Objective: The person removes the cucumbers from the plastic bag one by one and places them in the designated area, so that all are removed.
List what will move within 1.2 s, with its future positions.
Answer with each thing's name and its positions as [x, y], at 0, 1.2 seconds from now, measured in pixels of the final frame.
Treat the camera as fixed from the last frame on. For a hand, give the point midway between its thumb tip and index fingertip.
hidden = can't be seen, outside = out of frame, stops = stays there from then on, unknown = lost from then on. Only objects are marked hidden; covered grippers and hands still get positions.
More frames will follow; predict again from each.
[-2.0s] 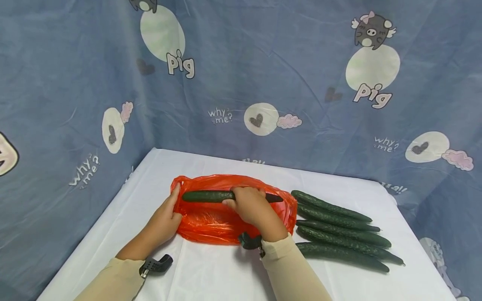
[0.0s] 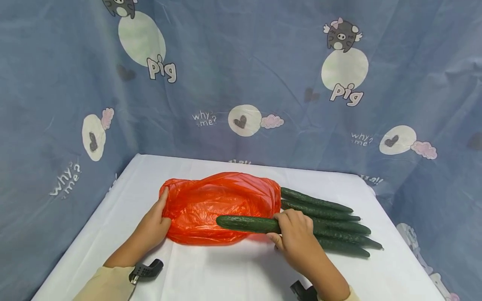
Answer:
dark green cucumber: [271, 226] [324, 258]
right hand: [263, 227] [311, 259]

